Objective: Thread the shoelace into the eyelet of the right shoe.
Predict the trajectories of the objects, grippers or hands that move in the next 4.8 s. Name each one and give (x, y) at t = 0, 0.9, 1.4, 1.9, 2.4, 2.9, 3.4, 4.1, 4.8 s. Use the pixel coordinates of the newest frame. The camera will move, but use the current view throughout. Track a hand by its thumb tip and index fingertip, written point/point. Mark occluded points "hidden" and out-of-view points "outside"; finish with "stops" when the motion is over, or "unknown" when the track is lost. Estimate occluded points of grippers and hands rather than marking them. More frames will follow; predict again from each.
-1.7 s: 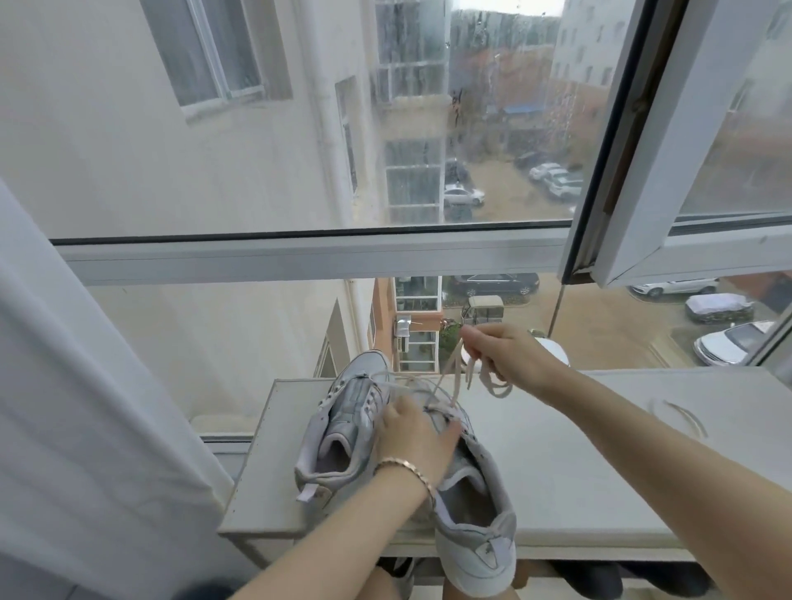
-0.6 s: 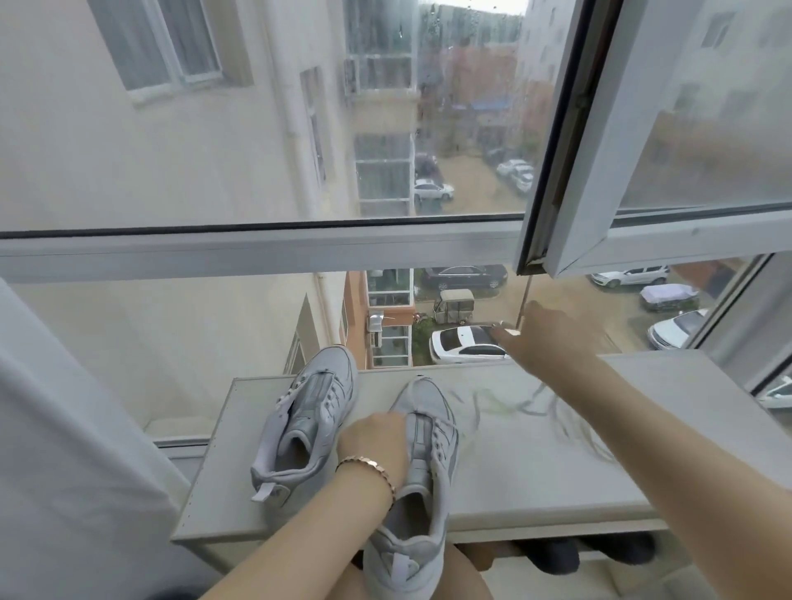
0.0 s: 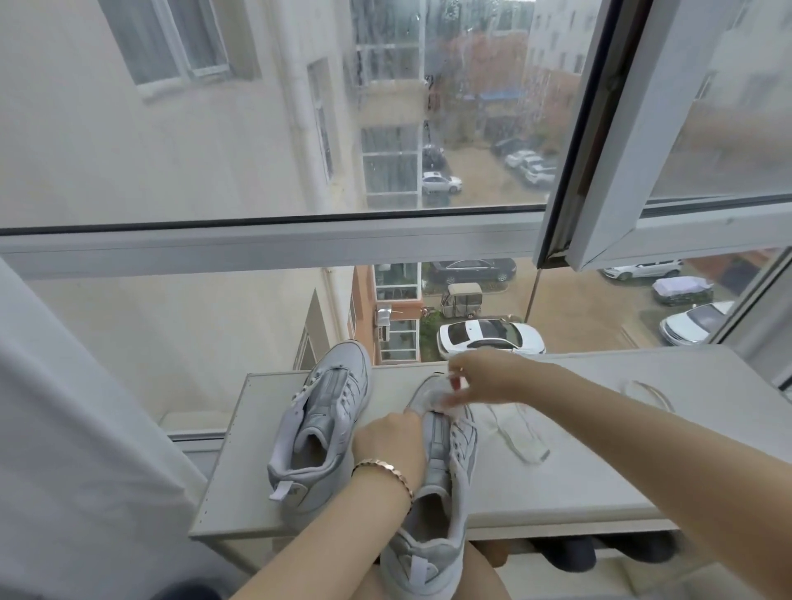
white and grey sneaker: (433, 485) (442, 475) (442, 475) (442, 475) (426, 490) (432, 467) (432, 454) stops
white shoelace: (501, 421) (484, 272) (443, 350) (435, 333) (428, 366) (452, 335) (469, 343) (366, 400) (431, 371)
left hand: (409, 425)/(409, 412) (442, 289)/(435, 336) (428, 268)/(436, 286) (419, 304)/(429, 288) (406, 401)/(415, 408) (400, 392)/(413, 401) (406, 327)/(409, 314) (316, 367)/(298, 381) (382, 370)/(373, 403)
right hand: (432, 398)/(457, 387) (514, 112)/(564, 145) (419, 359)/(445, 358) (422, 388)/(418, 390) (441, 376)/(430, 383) (442, 325)/(444, 324) (497, 349)/(527, 359) (420, 371)/(427, 377) (461, 337)/(467, 365)

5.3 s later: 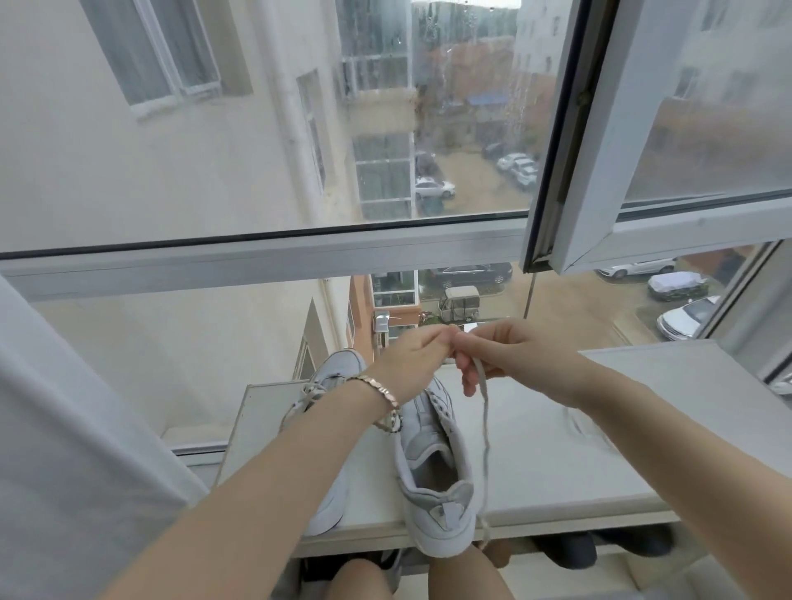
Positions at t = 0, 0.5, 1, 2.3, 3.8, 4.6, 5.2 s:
white shoelace: (480, 377) (454, 331) (469, 356) (497, 394) (463, 404) stops
left hand: (457, 323)/(473, 355) (378, 314)/(382, 335) (370, 327)/(369, 341) (441, 420)/(444, 407) (448, 421)/(445, 407) stops
right hand: (447, 331)/(457, 368) (516, 316)/(523, 361) (579, 302)/(561, 298) (509, 380)/(519, 402) (457, 417)/(451, 404) (457, 418)/(449, 402) (451, 415)/(449, 401)

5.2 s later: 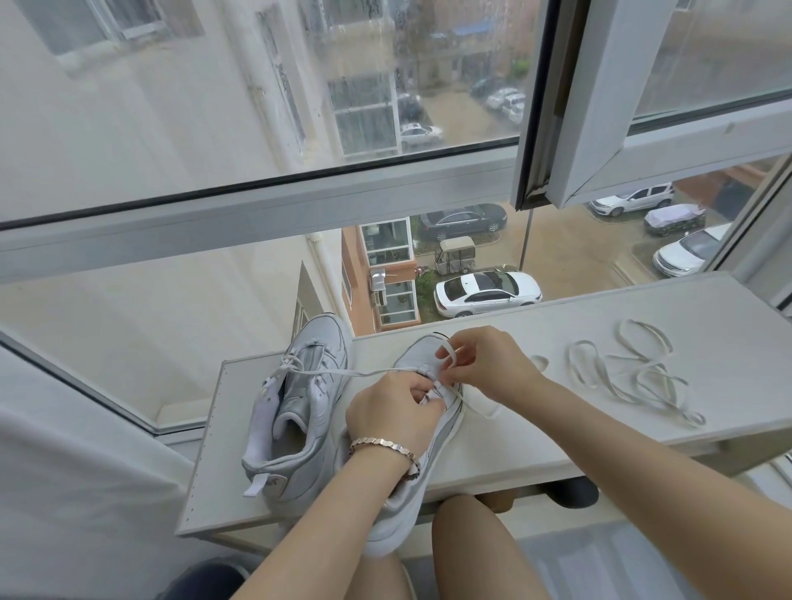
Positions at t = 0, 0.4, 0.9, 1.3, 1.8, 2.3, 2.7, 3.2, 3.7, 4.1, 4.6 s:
white and grey sneaker: (424, 443) (425, 440) (410, 442) (413, 443) (430, 446) (436, 449) (440, 450) (443, 449) (423, 444) (403, 436) (415, 448)
white shoelace: (449, 361) (462, 360) (477, 353) (417, 368) (438, 369) (439, 373) (440, 372) (463, 384) (448, 377) (473, 405) (420, 373)
left hand: (439, 388)/(435, 373) (438, 386)/(435, 376) (401, 375)/(409, 353) (385, 370)/(397, 354) (452, 371)/(417, 352) (468, 403)/(421, 354) (459, 394)/(419, 354) (451, 388)/(418, 352) (427, 385)/(393, 351) (404, 381)/(370, 348) (424, 391)/(385, 355)
right hand: (440, 378)/(437, 363) (444, 382)/(459, 341) (428, 379)/(414, 377) (432, 386)/(427, 387) (452, 378)/(441, 373) (449, 377)/(442, 382) (441, 384)/(450, 384) (480, 390)/(475, 399) (493, 360)/(496, 358) (521, 378)/(516, 393) (424, 364)/(426, 381)

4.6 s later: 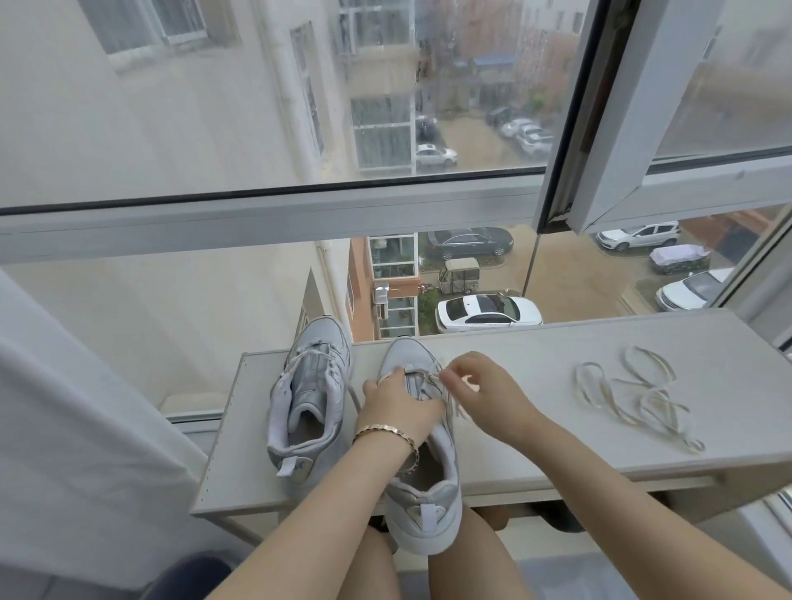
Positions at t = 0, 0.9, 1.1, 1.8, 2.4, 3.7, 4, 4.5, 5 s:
white and grey sneaker: (424, 449) (430, 449) (431, 450) (433, 455) (431, 453) (424, 449) (434, 452) (442, 455) (455, 458)
white shoelace: (436, 377) (435, 382) (444, 394) (427, 378) (449, 371) (425, 377) (432, 379) (428, 379) (430, 387)
left hand: (437, 395)/(401, 359) (445, 398)/(410, 359) (445, 397)/(409, 360) (442, 396)/(416, 366) (447, 390)/(415, 362) (422, 367)/(410, 378) (388, 363)/(401, 367) (422, 368)/(413, 374) (424, 381)/(407, 385)
right hand: (440, 369)/(441, 385) (432, 382)/(440, 382) (451, 400)/(458, 406) (421, 375)/(445, 384) (441, 354)/(448, 354) (426, 382)/(448, 380) (446, 401)/(444, 378) (430, 376)/(442, 390) (443, 380)/(439, 393)

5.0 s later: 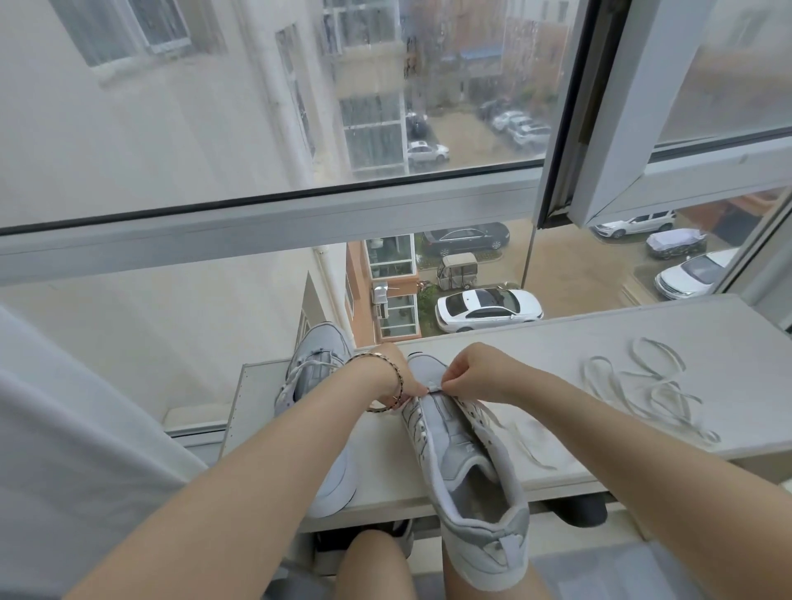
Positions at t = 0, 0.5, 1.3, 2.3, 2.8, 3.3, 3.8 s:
white shoelace: (436, 391) (437, 401) (428, 382) (425, 347) (438, 308) (431, 308) (419, 300)
left hand: (429, 386)/(412, 390) (430, 397)/(417, 392) (404, 372)/(409, 377) (398, 360)/(404, 359) (419, 290)/(436, 325) (373, 332)/(378, 363) (312, 293)/(322, 288)
right hand: (449, 384)/(445, 397) (442, 393)/(453, 393) (451, 380)/(446, 373) (428, 327)/(438, 352) (440, 291)/(437, 314) (476, 273)/(477, 294) (504, 293)/(506, 320)

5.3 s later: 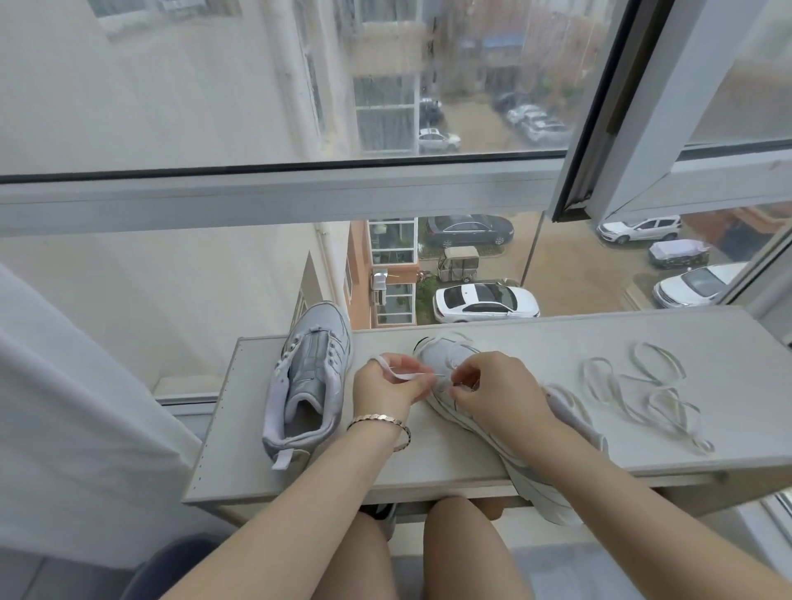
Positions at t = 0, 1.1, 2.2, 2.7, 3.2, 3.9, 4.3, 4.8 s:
white and grey sneaker: (501, 433) (510, 437) (513, 438) (523, 429) (489, 414) (438, 431) stops
white shoelace: (415, 375) (425, 384) (435, 379) (435, 383) (429, 360) (519, 381) (423, 359) (457, 406)
left hand: (439, 382)/(419, 367) (437, 392)/(427, 384) (449, 382)/(459, 385) (529, 421)/(462, 386) (453, 392)/(427, 366) (394, 394)/(409, 353) (403, 402)/(413, 353) (401, 401)/(409, 356)
right hand: (452, 378)/(449, 377) (458, 396)/(453, 401) (467, 394)/(469, 402) (468, 366)/(489, 364) (458, 349)/(464, 362) (623, 358)/(618, 376) (420, 364)/(434, 366) (471, 373)/(506, 409)

